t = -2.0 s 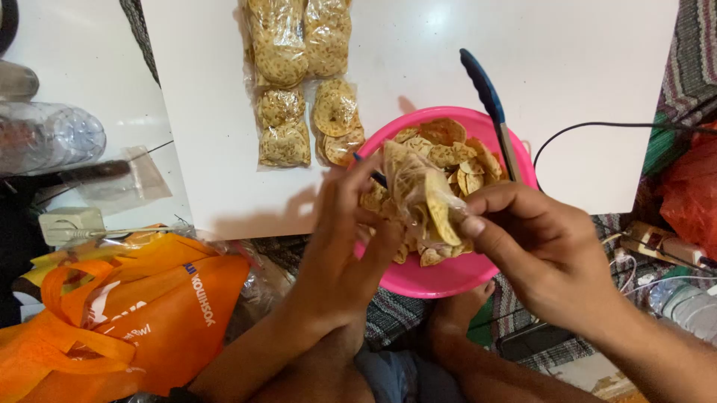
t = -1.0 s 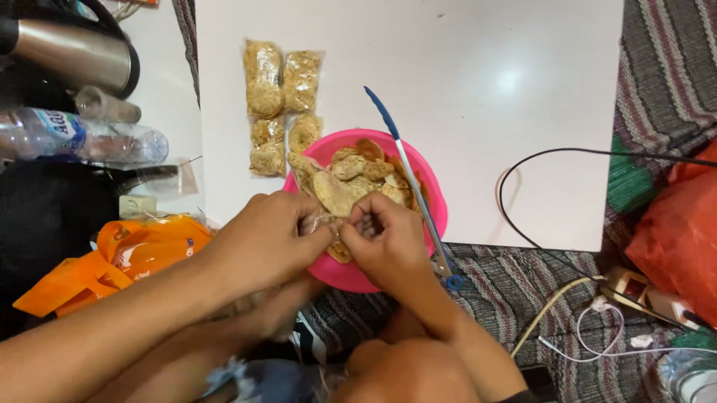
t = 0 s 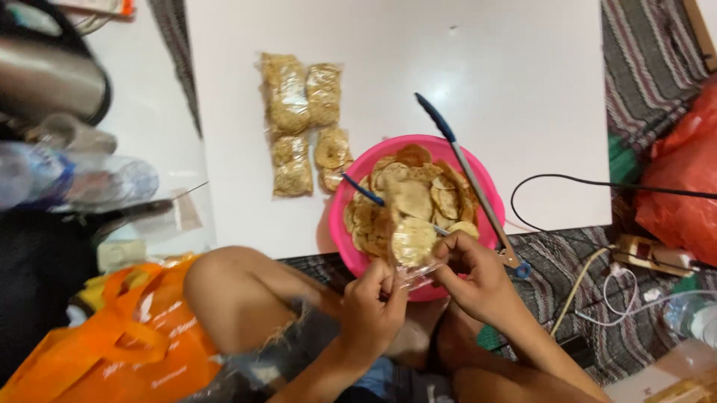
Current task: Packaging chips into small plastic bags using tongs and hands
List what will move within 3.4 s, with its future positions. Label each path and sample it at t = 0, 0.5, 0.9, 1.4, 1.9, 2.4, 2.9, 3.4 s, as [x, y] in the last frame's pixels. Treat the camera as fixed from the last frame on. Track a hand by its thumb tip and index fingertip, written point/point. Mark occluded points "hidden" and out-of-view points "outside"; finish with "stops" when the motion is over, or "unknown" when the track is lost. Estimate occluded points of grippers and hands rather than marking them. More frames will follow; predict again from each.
clear bag filled with chips: [411, 229] [402, 223] [402, 217] [398, 230] [405, 228] [414, 237] [409, 265] [225, 176]
left hand: [398, 280]/[390, 292] [382, 269]/[368, 296] [395, 282]/[381, 287] [396, 275]/[398, 241] [398, 276]/[397, 268] [409, 261]/[403, 262] [413, 299]/[421, 283] [202, 150]/[203, 140]
right hand: [437, 269]/[437, 263] [425, 281]/[433, 262] [442, 270]/[451, 260] [430, 298]/[429, 292] [417, 277]/[418, 267] [439, 261]/[454, 281] [451, 300]/[465, 266] [465, 286]/[473, 246]

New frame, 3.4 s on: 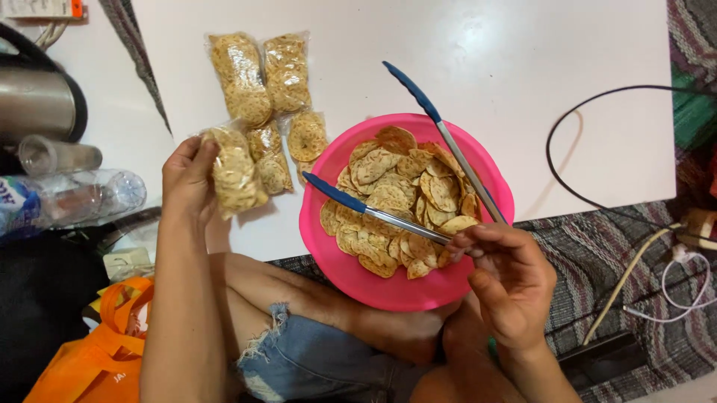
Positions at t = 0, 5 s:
clear bag filled with chips: [234, 170] [236, 154]
left hand: [210, 145]/[212, 136] [303, 360]/[289, 355]
right hand: [471, 273]/[480, 231] [470, 352]/[496, 275]

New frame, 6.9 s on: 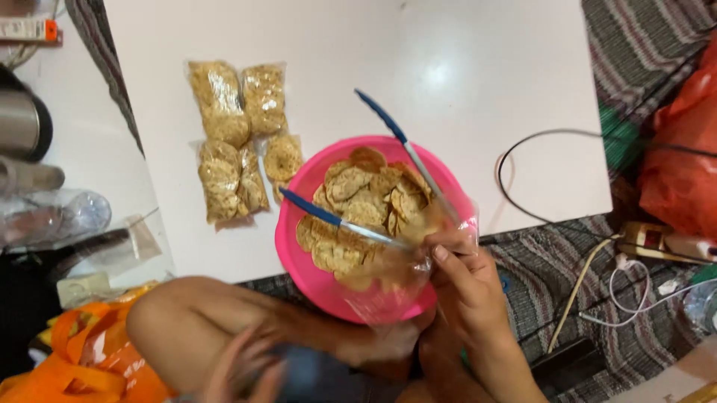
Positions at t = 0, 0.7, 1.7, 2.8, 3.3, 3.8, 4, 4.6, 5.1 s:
small clear plastic bag: [409, 269] [366, 202] [477, 251] hidden hidden hidden hidden [567, 269] [567, 269]
left hand: [309, 358]/[284, 299] [364, 257]/[362, 256] [261, 277]/[258, 272] [158, 254]/[163, 247] [155, 266]/[153, 248] [161, 274]/[153, 251] [158, 274]/[149, 250] [155, 259]/[158, 247] [148, 225]/[174, 253]
right hand: [438, 253]/[429, 242] [382, 304]/[392, 260] [536, 301]/[551, 277] [485, 292]/[487, 281] [496, 324]/[497, 320] [479, 327]/[479, 312] [479, 334]/[480, 325] [553, 235]/[579, 224] [571, 185]/[591, 190]

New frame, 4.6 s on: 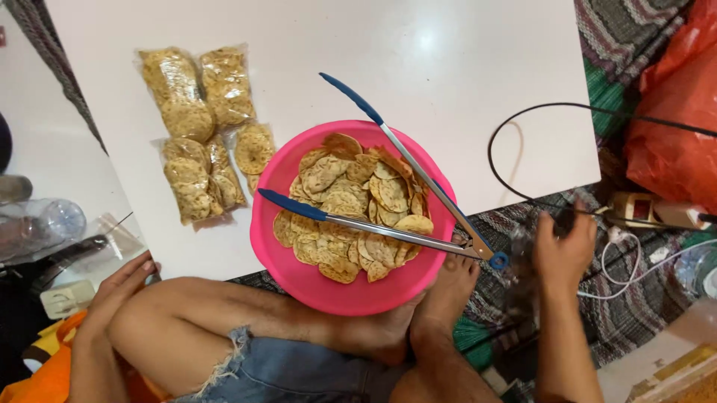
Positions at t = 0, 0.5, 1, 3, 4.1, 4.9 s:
small clear plastic bag: [524, 274] [524, 274] [524, 274] [388, 245] [254, 241] [321, 213]
metal tongs with blue tips: [401, 204] [401, 204] [401, 204] [401, 204] [403, 228] [396, 179]
left hand: [147, 269]/[150, 257] [138, 235]/[168, 261] [145, 240]/[150, 260] [236, 277]/[220, 203] [245, 240]/[248, 201] [324, 236]/[315, 165]
right hand: [544, 220]/[571, 207] [560, 168]/[582, 172] [604, 153]/[589, 181] [468, 180]/[480, 191] [389, 257]/[439, 186] [363, 260]/[369, 170]

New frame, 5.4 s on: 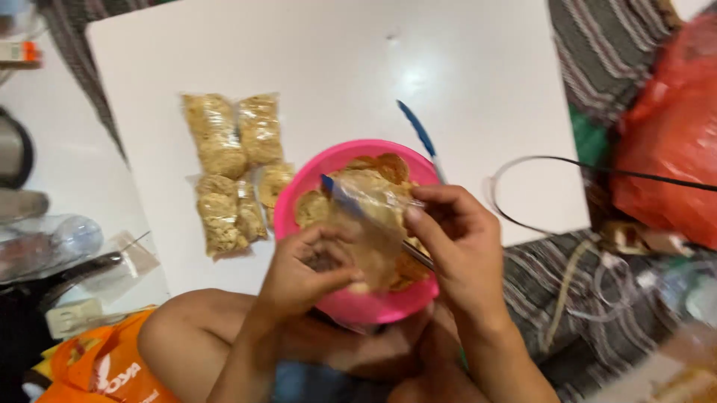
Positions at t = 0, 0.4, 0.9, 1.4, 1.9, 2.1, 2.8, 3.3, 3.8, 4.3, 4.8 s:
small clear plastic bag: [367, 229] [370, 234] [380, 218] [362, 242] [348, 233] [363, 238] [370, 224] [365, 221] [358, 228] [353, 233] [354, 221]
left hand: [363, 279]/[354, 237] [375, 279]/[361, 232] [372, 238]/[352, 246] [377, 250]/[367, 230] [355, 255]/[348, 249] [367, 264]/[353, 251] [375, 253]/[362, 245] [362, 246]/[364, 239] [348, 245]/[334, 241] [340, 234]/[346, 234] [347, 251]/[336, 259]
right hand: [406, 214]/[415, 189] [408, 235]/[414, 198] [399, 262]/[405, 236] [381, 250]/[370, 232] [390, 239]/[384, 229] [396, 226]/[391, 211] [405, 231]/[403, 211] [398, 224]/[397, 215] [372, 260]/[378, 233] [382, 243]/[373, 229] [384, 225]/[398, 222]

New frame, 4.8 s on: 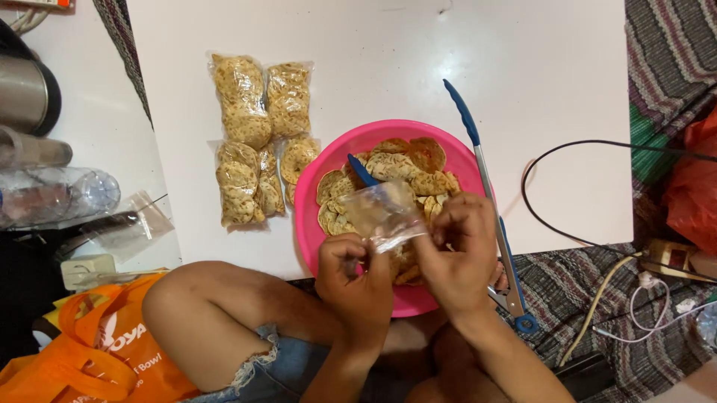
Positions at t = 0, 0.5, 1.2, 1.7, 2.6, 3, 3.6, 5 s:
small clear plastic bag: [384, 217] [365, 249] [280, 248] [282, 244] [284, 247] [285, 247] [285, 249] [345, 225]
metal tongs with blue tips: [493, 213] [493, 213] [471, 227] [498, 284] [501, 277] [501, 276] [502, 277] [454, 302]
round chip: hidden hidden hidden hidden [371, 237] [370, 239] [362, 238] [349, 223]
left hand: [372, 247]/[361, 255] [332, 247]/[353, 196] [247, 252]/[254, 211] [253, 251]/[260, 206] [260, 256]/[264, 206] [260, 255]/[267, 207] [260, 254]/[265, 207] [342, 234]/[342, 179]
right hand: [415, 225]/[431, 224] [404, 275]/[405, 264] [457, 258]/[503, 202] [502, 310]/[502, 261] [513, 313]/[491, 256] [505, 299]/[483, 256] [480, 294]/[458, 250] [471, 326]/[455, 298]

